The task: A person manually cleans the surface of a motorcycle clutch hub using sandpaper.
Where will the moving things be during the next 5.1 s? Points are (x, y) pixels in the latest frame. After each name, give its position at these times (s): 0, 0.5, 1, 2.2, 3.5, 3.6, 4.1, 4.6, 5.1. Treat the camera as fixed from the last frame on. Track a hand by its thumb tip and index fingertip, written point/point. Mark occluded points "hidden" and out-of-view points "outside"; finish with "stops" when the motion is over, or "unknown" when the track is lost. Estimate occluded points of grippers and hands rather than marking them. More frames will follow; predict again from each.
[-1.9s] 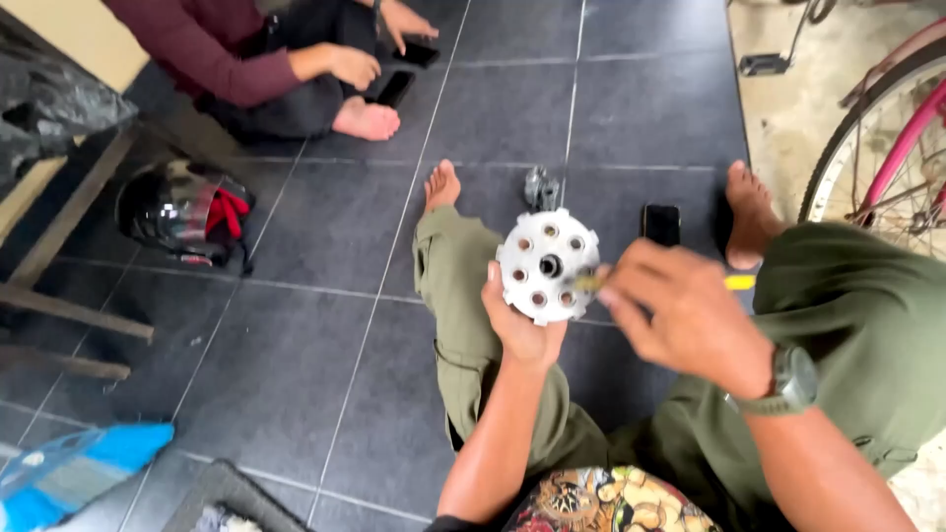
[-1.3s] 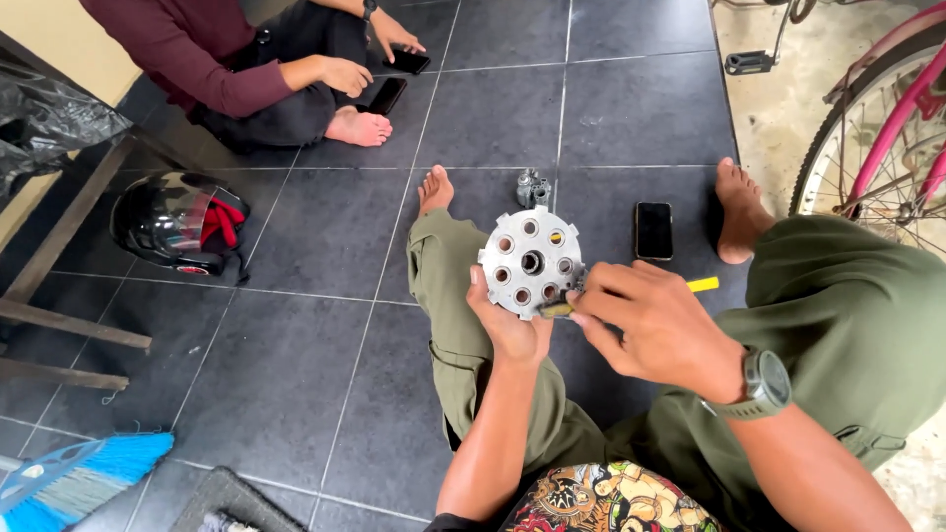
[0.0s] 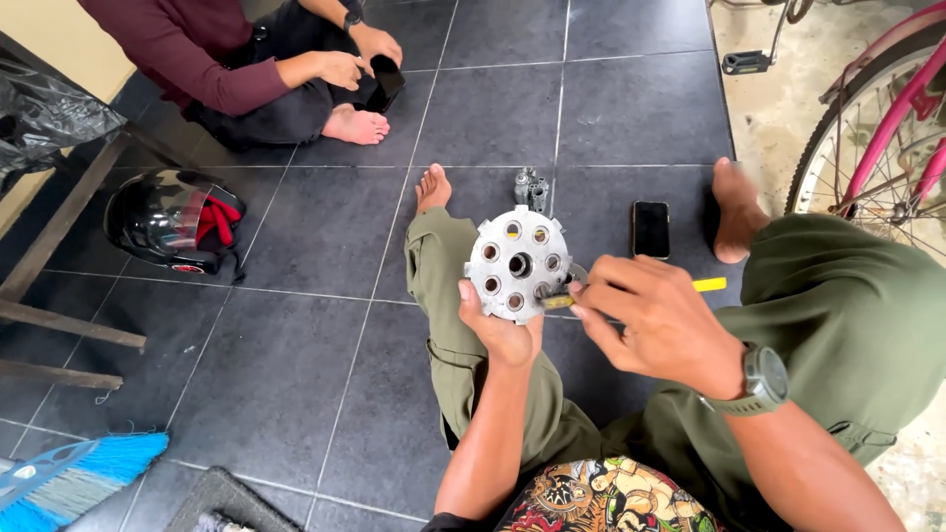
round metal clutch hub: (519, 265) (520, 268) (535, 271) (535, 278) (538, 276) (538, 277) (531, 279) (540, 282) (549, 286)
small yellow-handled wire brush: (633, 294) (614, 307) (603, 323) (601, 320) (602, 318) (602, 315) (591, 318) (592, 320) (593, 311)
left hand: (462, 289)/(495, 233) (455, 293)/(502, 245) (469, 292)/(508, 245) (475, 295)/(502, 244) (484, 297)/(509, 239) (487, 295)/(505, 238) (462, 283)/(518, 219) (479, 285)/(524, 222) (491, 282)/(531, 225)
right hand: (579, 301)/(596, 318) (563, 309)/(586, 327) (557, 315)/(576, 337) (567, 313)/(584, 330) (572, 312)/(589, 327) (573, 310)/(590, 325) (563, 313)/(567, 326) (565, 317)/(576, 331) (563, 309)/(579, 323)

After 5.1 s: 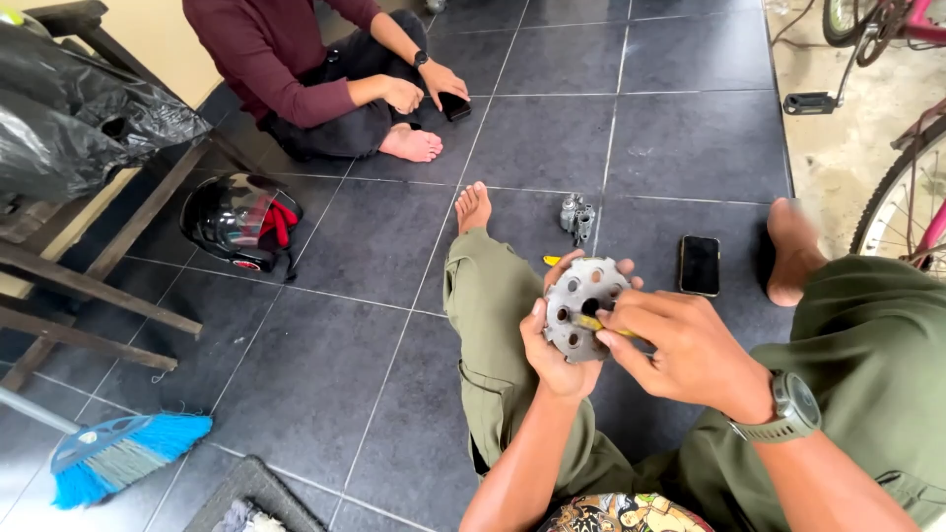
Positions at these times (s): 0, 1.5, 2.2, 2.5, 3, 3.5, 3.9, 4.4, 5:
round metal clutch hub: (590, 309) (594, 310) (604, 313) (608, 315) (601, 320) (606, 312) (607, 316) (610, 321) (600, 320)
small yellow-handled wire brush: (636, 335) (645, 317) (686, 294) (687, 298) (659, 312) (677, 299) (657, 292) (651, 292) (649, 325)
left hand: (533, 300)/(576, 248) (537, 292)/(590, 253) (558, 294)/(604, 258) (551, 292)/(601, 261) (540, 299)/(601, 258) (545, 295)/(596, 258) (554, 295)/(605, 262) (557, 295)/(612, 272) (550, 298)/(603, 269)
right hand: (606, 331)/(621, 346) (606, 324)/(608, 334) (640, 297)/(639, 287) (636, 294)/(641, 300) (614, 316)/(625, 326) (632, 305)/(636, 305) (623, 308)/(624, 305) (613, 302)/(613, 314) (608, 327)/(614, 338)

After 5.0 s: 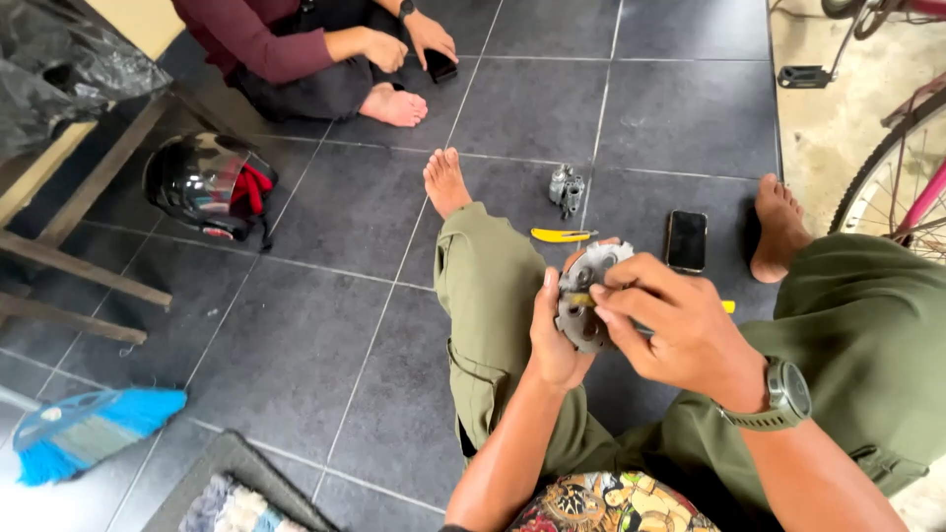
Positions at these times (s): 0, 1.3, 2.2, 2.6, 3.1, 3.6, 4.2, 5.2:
round metal clutch hub: (594, 297) (596, 300) (594, 301) (593, 302) (598, 307) (595, 313) stops
small yellow-handled wire brush: (647, 303) (659, 306) (659, 298) (678, 283) (677, 287) (662, 293) (678, 283) (682, 265)
left hand: (544, 274)/(599, 244) (546, 256)/(609, 282) (543, 263)/(606, 278) (537, 274)/(607, 281) (545, 274)/(609, 281) (551, 282)/(613, 287) (555, 288)/(611, 265) (546, 276)/(631, 285)
right hand: (605, 304)/(610, 316) (606, 300)/(620, 324) (609, 285)/(615, 309) (632, 260)/(635, 282) (623, 267)/(632, 291) (616, 284)/(620, 308) (628, 279)/(630, 294) (638, 273)/(639, 285)

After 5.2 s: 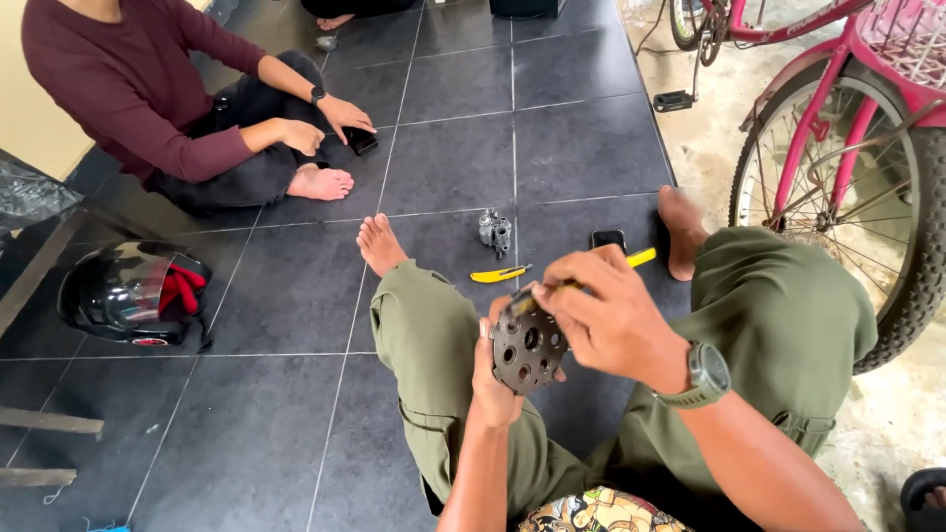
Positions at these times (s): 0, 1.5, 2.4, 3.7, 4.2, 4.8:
right hand: (544, 296)/(549, 307) (536, 304)/(540, 320) stops

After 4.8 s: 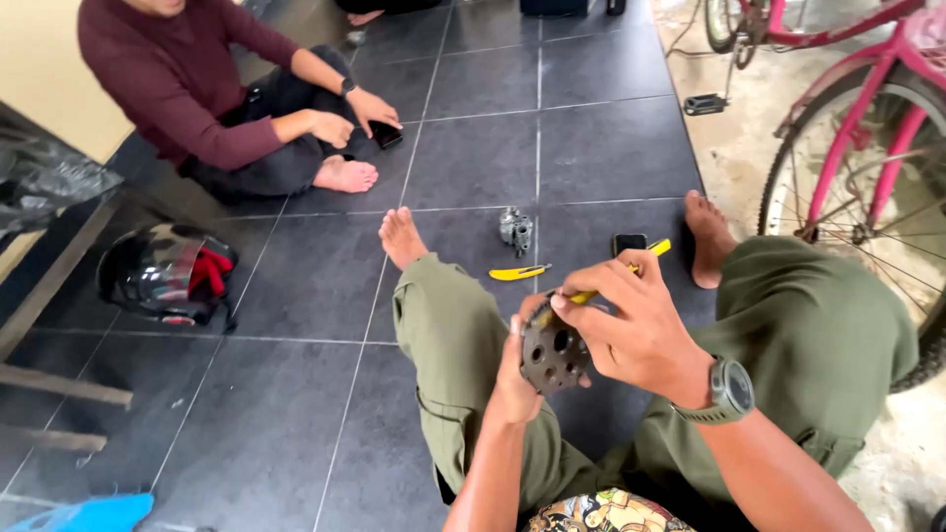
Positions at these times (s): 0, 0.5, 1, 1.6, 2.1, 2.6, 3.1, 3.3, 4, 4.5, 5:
left hand: (509, 313)/(569, 301) (508, 316)/(564, 297) (500, 314)/(559, 292) (503, 314)/(560, 291) (503, 314)/(560, 290) (498, 315)/(557, 287) (514, 312)/(565, 287) (508, 314)/(561, 288) stops
right hand: (564, 299)/(564, 316) (575, 290)/(579, 314) (571, 284)/(575, 307) (566, 287)/(571, 312) (573, 283)/(577, 308) (573, 282)/(580, 307) (569, 306)/(565, 308) (560, 295)/(567, 320) (563, 296)/(570, 320) (571, 311)/(557, 309) (582, 293)/(574, 291)

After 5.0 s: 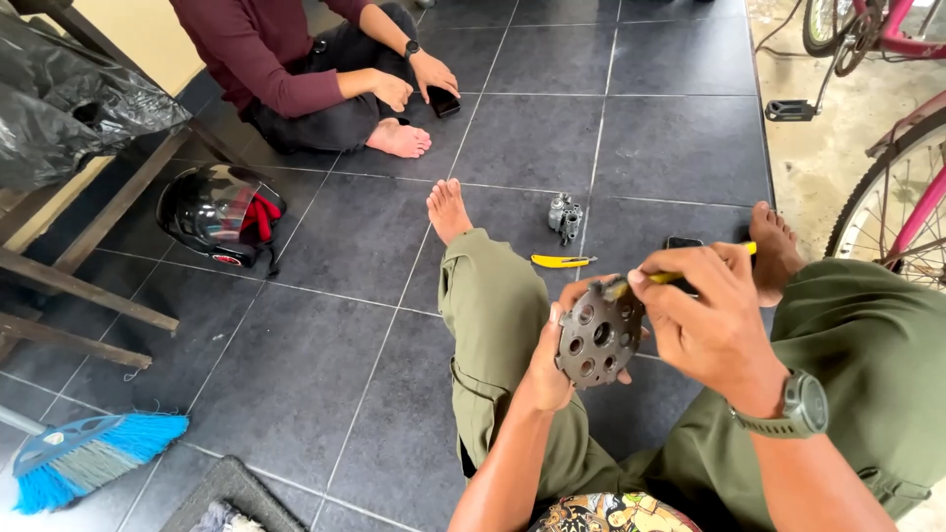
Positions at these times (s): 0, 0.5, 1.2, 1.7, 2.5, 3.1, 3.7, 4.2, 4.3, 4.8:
small yellow-handled wire brush: (680, 272) (670, 281) (669, 275) (672, 283) (648, 319) (650, 298) (661, 302) (658, 307) (670, 296) (668, 306)
left hand: (554, 305)/(609, 279) (555, 305)/(615, 281) (540, 305)/(601, 276) (546, 305)/(608, 274) (553, 308)/(606, 280) (544, 312)/(605, 274) (541, 306)/(601, 274) (533, 302)/(605, 282) (536, 303)/(610, 283) (554, 310)/(612, 265)
right hand: (643, 292)/(636, 288) (635, 289)/(632, 313) (630, 282)/(628, 303) (635, 286)/(634, 312) (610, 321)/(612, 330) (624, 301)/(623, 304) (619, 305)/(618, 306) (617, 304)/(617, 312) (633, 289)/(627, 292) (619, 309)/(623, 312)

